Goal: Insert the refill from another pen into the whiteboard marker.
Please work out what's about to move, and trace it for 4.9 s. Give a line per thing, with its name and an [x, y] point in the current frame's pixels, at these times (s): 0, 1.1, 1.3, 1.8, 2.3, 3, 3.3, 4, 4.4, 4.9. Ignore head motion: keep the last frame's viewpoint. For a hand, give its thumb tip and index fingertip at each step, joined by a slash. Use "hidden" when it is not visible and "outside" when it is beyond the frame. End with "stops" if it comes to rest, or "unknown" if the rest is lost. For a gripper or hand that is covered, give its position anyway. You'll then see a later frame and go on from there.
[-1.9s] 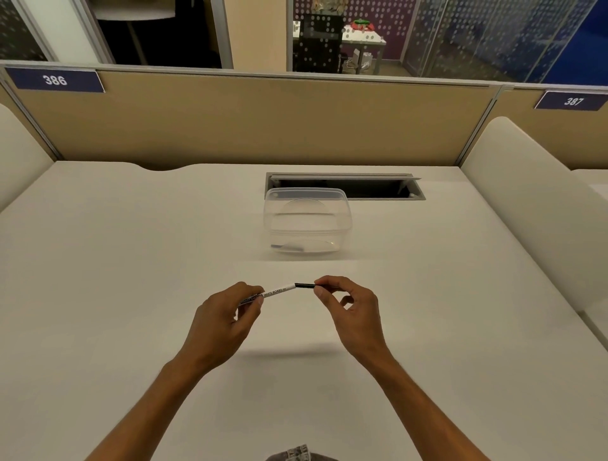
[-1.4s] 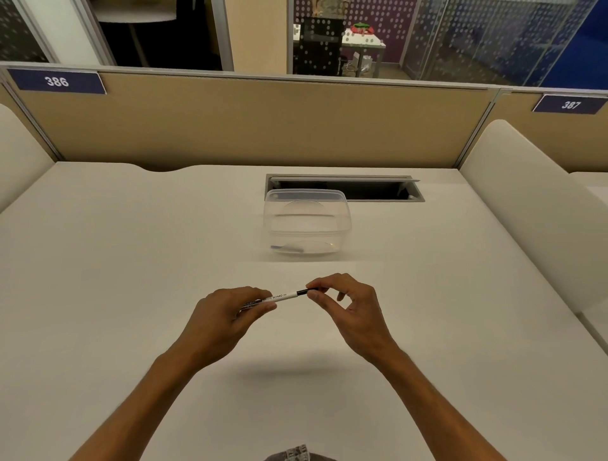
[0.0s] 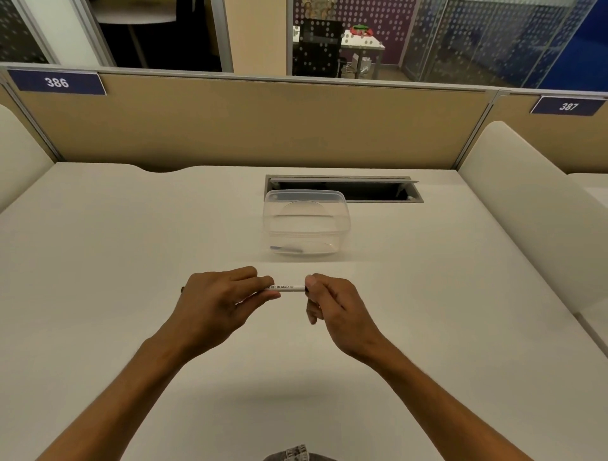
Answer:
white whiteboard marker with black cap: [277, 288] [281, 278] [281, 279] [276, 279] [276, 273] [275, 265] [275, 265] [278, 266] [276, 265] [280, 268]
left hand: [275, 294]/[273, 293] [280, 285]/[275, 284] [278, 283]/[278, 288] [271, 287]/[261, 281] [276, 278]/[276, 288] [278, 277]/[263, 275] [278, 269]/[274, 280] [279, 277]/[262, 274] [279, 269]/[274, 282] [286, 272]/[282, 282]
right hand: [309, 278]/[315, 305] [314, 268]/[314, 291] [311, 272]/[314, 275] [308, 272]/[318, 293] [303, 265]/[305, 272] [306, 256]/[313, 283] [303, 260]/[309, 266] [308, 257]/[322, 284] [303, 263]/[311, 268] [307, 262]/[316, 277]

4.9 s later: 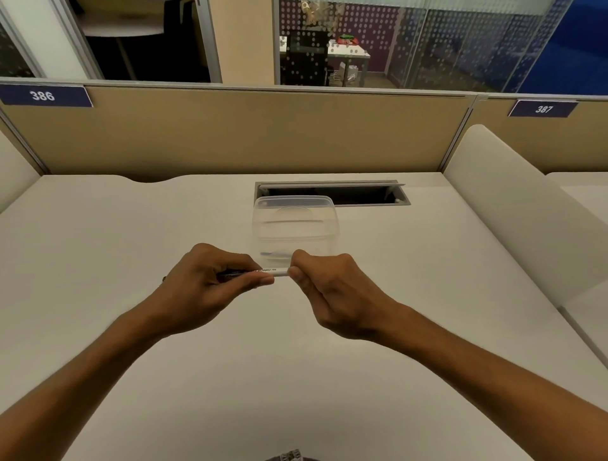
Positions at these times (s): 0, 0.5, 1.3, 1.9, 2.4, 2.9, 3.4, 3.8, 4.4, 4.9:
white whiteboard marker with black cap: [266, 272] [269, 276] [267, 263] [268, 265] [268, 262] [268, 258] [269, 258] [268, 257] [266, 258] [262, 269]
black marker end plug: hidden [300, 279] [301, 271] [302, 264] hidden hidden hidden hidden hidden [301, 270]
left hand: [272, 276]/[269, 286] [272, 286]/[254, 283] [273, 277]/[251, 274] [274, 268]/[262, 290] [278, 273]/[271, 282] [278, 268]/[270, 273] [276, 272]/[264, 265] [275, 269]/[265, 271] [275, 270]/[258, 267] [273, 278]/[268, 288]
right hand: [292, 265]/[302, 280] [301, 266]/[311, 290] [303, 251]/[314, 285] [298, 260]/[304, 261] [301, 254]/[311, 271] [305, 255]/[314, 268] [305, 249]/[315, 284] [302, 255]/[307, 267] [301, 247]/[305, 274] [294, 269]/[305, 270]

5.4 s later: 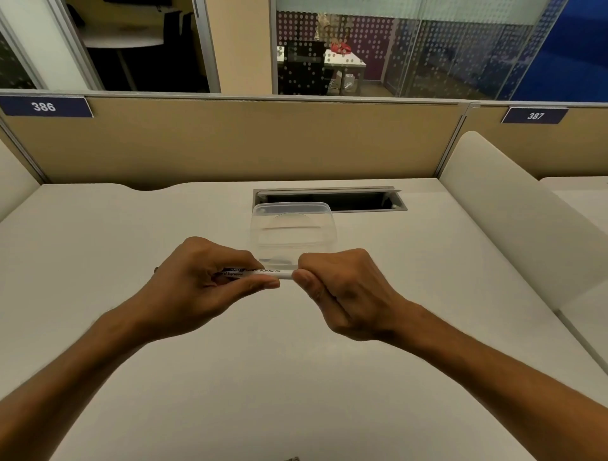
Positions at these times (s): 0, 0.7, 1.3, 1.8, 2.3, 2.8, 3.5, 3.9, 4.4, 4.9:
left hand: [274, 285]/[272, 288] [275, 281]/[268, 286] [272, 285]/[270, 286] [272, 283]/[254, 274] [270, 280]/[261, 280] [270, 283]/[259, 277] [271, 288]/[267, 286] [275, 288]/[269, 287] [272, 285]/[274, 285] [271, 287]/[267, 286]
right hand: [294, 264]/[310, 285] [294, 270]/[303, 275] [294, 270]/[302, 276] [300, 259]/[312, 296] [294, 265]/[301, 276] [297, 265]/[307, 296] [295, 276]/[301, 284] [292, 276]/[296, 279] [301, 271]/[306, 277] [295, 273]/[301, 285]

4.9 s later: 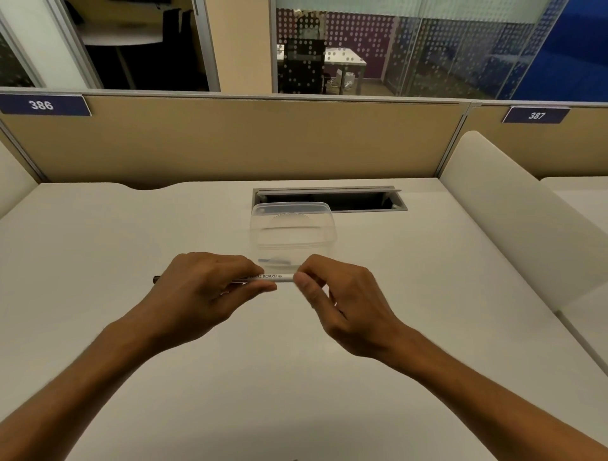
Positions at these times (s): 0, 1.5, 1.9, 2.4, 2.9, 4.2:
white whiteboard marker with black cap: [265, 278] [266, 299] [278, 300] [270, 293] [265, 292] [278, 317]
left hand: [271, 291]/[267, 289] [280, 302]/[278, 303] [288, 308]/[281, 321] [274, 298]/[268, 309] [268, 302]/[265, 306] [272, 318]/[281, 314]
right hand: [295, 275]/[301, 288] [309, 279]/[312, 294] [311, 268]/[317, 300] [301, 278]/[306, 295] [293, 286]/[300, 302] [287, 321]/[290, 322]

